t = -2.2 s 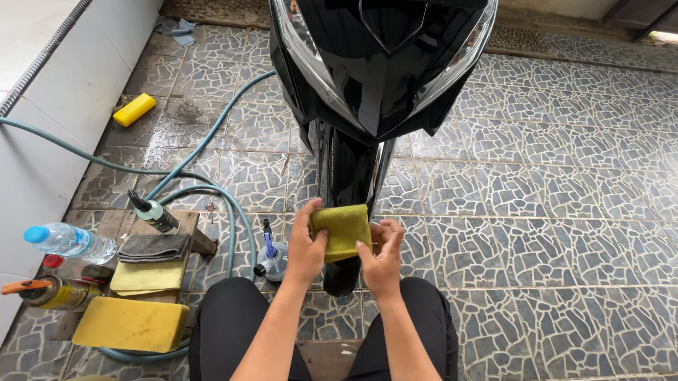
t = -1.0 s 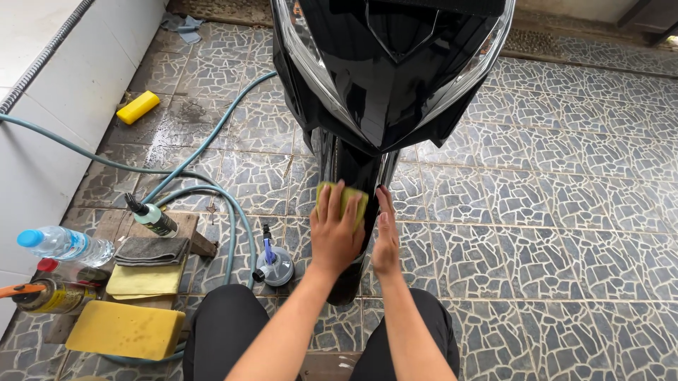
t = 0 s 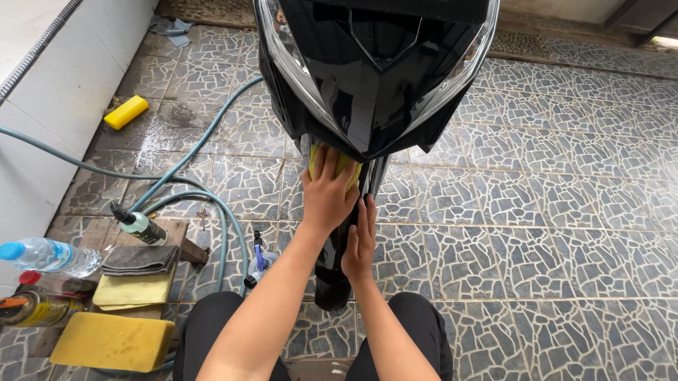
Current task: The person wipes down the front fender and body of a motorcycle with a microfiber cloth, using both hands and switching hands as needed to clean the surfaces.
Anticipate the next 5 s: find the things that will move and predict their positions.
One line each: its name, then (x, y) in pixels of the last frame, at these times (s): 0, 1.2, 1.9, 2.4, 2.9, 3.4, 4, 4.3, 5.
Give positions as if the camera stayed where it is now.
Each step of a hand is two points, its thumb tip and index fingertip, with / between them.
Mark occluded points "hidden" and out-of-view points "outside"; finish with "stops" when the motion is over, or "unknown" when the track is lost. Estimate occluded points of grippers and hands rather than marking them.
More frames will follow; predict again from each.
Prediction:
folded olive-yellow microfiber cloth: (334, 166) (317, 228) (326, 184) (326, 169) (323, 167) (320, 149) (322, 156) (324, 159) (322, 150)
left hand: (357, 181)/(357, 156) (340, 240)/(330, 211) (348, 198)/(337, 162) (343, 185)/(335, 156) (344, 195)/(336, 162) (344, 164)/(340, 142) (341, 179)/(340, 144) (342, 186)/(341, 147) (351, 167)/(348, 152)
right hand: (355, 224)/(361, 200) (347, 225)/(355, 197) (351, 225)/(358, 198) (355, 178)/(357, 163) (355, 182)/(359, 161) (346, 179)/(356, 152) (349, 180)/(357, 153) stops

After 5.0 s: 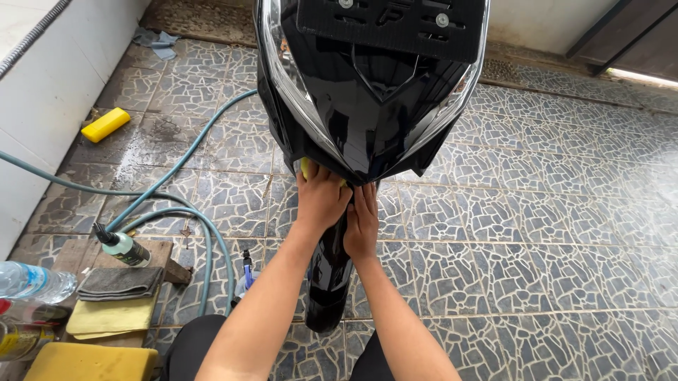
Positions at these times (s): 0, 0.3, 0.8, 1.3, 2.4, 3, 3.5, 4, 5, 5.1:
folded olive-yellow microfiber cloth: (318, 171) (323, 204) (321, 185) (323, 202) (319, 198) (321, 224) (318, 241) (321, 195) (315, 266) (316, 267)
left hand: (346, 189)/(343, 174) (336, 236)/(338, 195) (339, 213)/(338, 174) (340, 230)/(340, 191) (337, 220)/(332, 184) (339, 249)/(339, 214) (339, 264)/(335, 233) (341, 222)/(337, 185) (336, 291)/(328, 264) (336, 291)/(329, 264)
right hand: (351, 203)/(356, 179) (351, 208)/(354, 183) (351, 205)/(354, 180) (351, 206)/(354, 182) (352, 206)/(354, 181) (351, 206)/(353, 181) (350, 206)/(352, 181) (352, 206)/(352, 181) (349, 241)/(354, 214) (349, 241)/(353, 215)

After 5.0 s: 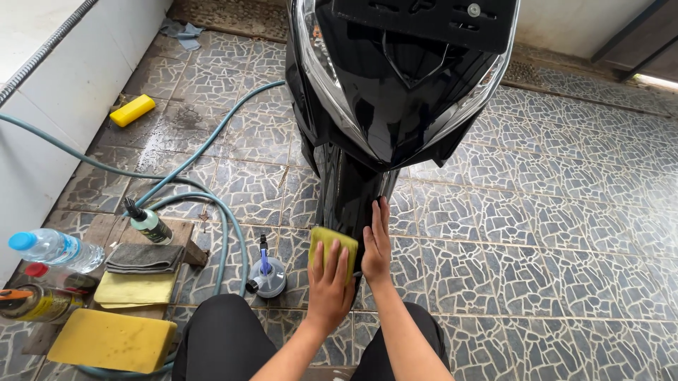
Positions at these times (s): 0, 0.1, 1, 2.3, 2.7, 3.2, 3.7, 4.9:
folded olive-yellow microfiber cloth: (333, 252) (333, 252) (359, 209) (372, 179) (364, 218) (361, 249) (364, 231) (351, 225)
left hand: (352, 278)/(346, 249) (352, 277)/(347, 250) (353, 238)/(356, 209) (370, 214)/(381, 182) (349, 240)/(360, 210) (342, 248)/(342, 216) (340, 246)/(341, 215) (359, 259)/(372, 224)
right hand: (367, 229)/(373, 203) (367, 230)/(373, 204) (354, 238)/(365, 210) (376, 200)/(387, 172) (359, 235)/(376, 204) (340, 259)/(363, 237) (347, 243)/(365, 216) (348, 275)/(365, 221)

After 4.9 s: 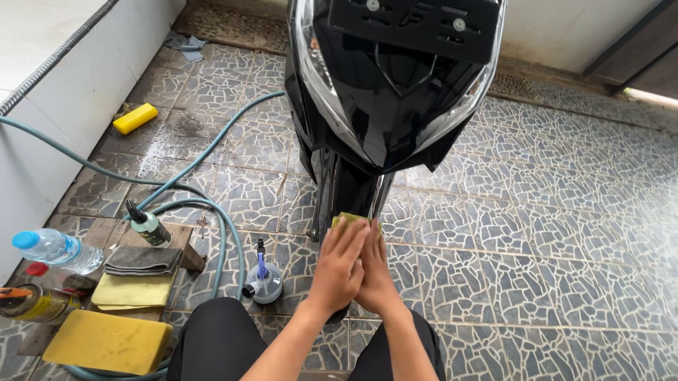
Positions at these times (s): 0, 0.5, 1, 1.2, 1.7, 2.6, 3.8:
folded olive-yellow microfiber cloth: (350, 229) (345, 233) (338, 223) (337, 223) (333, 254) (332, 232) (331, 255)
left hand: (357, 261)/(370, 227) (348, 248)/(348, 217) (357, 243)/(342, 209) (354, 240)/(340, 209) (342, 265)/(328, 238) (347, 238)/(326, 213) (337, 267)/(326, 234)
right hand: (346, 277)/(363, 224) (357, 247)/(359, 215) (360, 230)/(362, 204) (360, 231)/(362, 204) (355, 234)/(358, 207) (350, 232)/(358, 204) (349, 230)/(353, 205)

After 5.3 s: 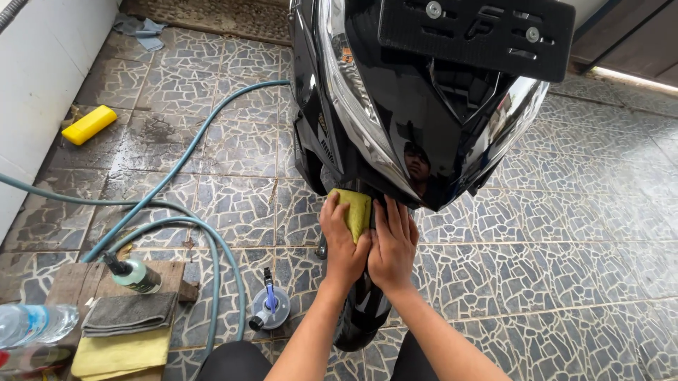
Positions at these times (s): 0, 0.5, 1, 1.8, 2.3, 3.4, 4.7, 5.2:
folded olive-yellow microfiber cloth: (352, 213) (353, 201) (350, 189) (345, 228) (347, 281) (352, 279) (349, 240) (348, 224)
left hand: (368, 231)/(349, 201) (366, 215)/(350, 179) (359, 193)/(347, 157) (361, 246)/(337, 210) (360, 293)/(338, 263) (365, 298)/(342, 262) (365, 256)/(341, 222) (364, 242)/(341, 211)
right hand: (372, 227)/(374, 201) (371, 229)/(371, 201) (367, 226)/(372, 199) (370, 228)/(373, 199) (367, 229)/(370, 201) (373, 266)/(369, 244) (367, 253)/(365, 230) (366, 206)/(359, 184)

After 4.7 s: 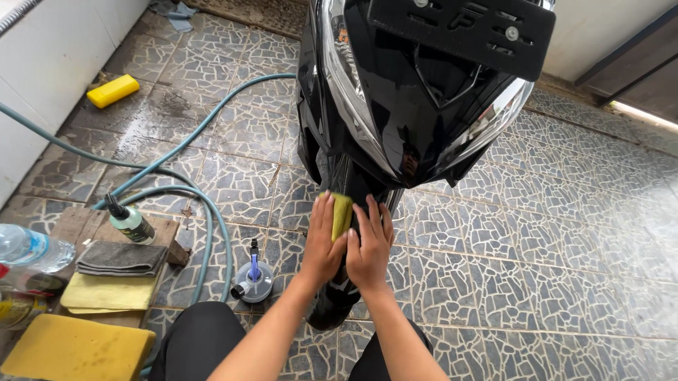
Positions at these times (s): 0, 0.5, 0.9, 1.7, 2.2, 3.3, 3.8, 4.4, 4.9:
folded olive-yellow microfiber cloth: (338, 215) (339, 202) (340, 161) (337, 173) (335, 161) (326, 151) (334, 163) stops
left hand: (350, 232)/(333, 198) (351, 220)/(336, 189) (356, 167)/(346, 136) (345, 187)/(335, 157) (349, 164)/(340, 134) (335, 157)/(325, 133) (342, 173)/(338, 148) (336, 167)/(327, 144) (342, 174)/(331, 143)
right hand: (351, 228)/(353, 206) (358, 188)/(356, 166) (361, 184)/(358, 160) (359, 185)/(356, 159) (353, 183)/(358, 159) (354, 182)/(359, 164) (352, 181)/(351, 158) (345, 182)/(352, 164) (341, 182)/(345, 161)

